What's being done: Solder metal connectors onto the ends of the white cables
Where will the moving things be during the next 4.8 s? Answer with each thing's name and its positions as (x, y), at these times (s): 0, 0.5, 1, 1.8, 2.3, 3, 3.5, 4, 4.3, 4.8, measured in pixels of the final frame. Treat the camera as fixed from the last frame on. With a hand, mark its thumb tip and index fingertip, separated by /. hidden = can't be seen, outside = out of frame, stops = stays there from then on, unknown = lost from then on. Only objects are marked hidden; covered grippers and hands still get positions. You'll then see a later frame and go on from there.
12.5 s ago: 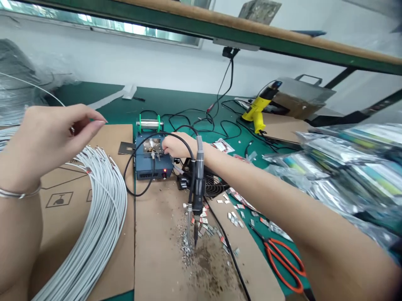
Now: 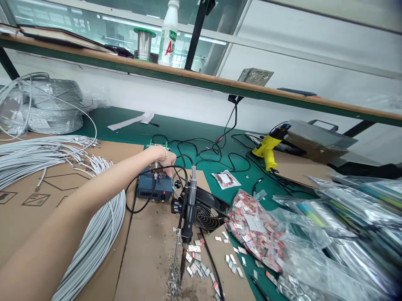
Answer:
white cable: hidden hidden hidden hidden (88, 195) outside outside outside outside outside
small metal connector with orange end: hidden hidden hidden hidden hidden hidden outside outside (183, 290) (185, 289)
left hand: (172, 179)/(165, 172) (173, 177)/(164, 172) (159, 149)/(154, 149) (122, 195)/(100, 202) (89, 177)/(93, 180) outside outside outside (171, 293)/(167, 300) (171, 294)/outside

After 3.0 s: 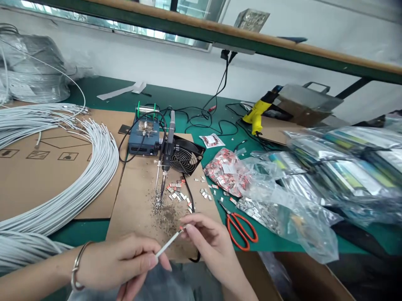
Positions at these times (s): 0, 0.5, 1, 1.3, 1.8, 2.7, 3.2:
white cable: (165, 247) (156, 227) (122, 242) (124, 230) stops
small metal connector with orange end: hidden (170, 225) (165, 214) (164, 201) stops
left hand: (165, 251)/(166, 273) (159, 228)/(161, 235) (156, 217)/(154, 225) (156, 203)/(154, 210) stops
right hand: (186, 224)/(178, 220) (170, 222)/(168, 221) (163, 214)/(163, 213) (163, 201)/(164, 201) stops

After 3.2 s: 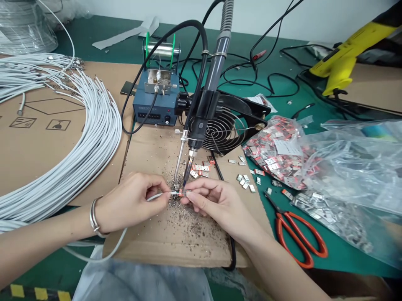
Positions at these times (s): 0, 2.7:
left hand: (168, 196)/(168, 203) (153, 62)/(142, 71)
right hand: (184, 194)/(181, 191) (305, 71)/(282, 78)

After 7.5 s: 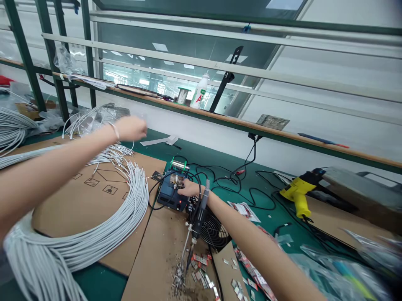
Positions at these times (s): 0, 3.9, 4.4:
left hand: (143, 134)/(140, 133) outside unknown

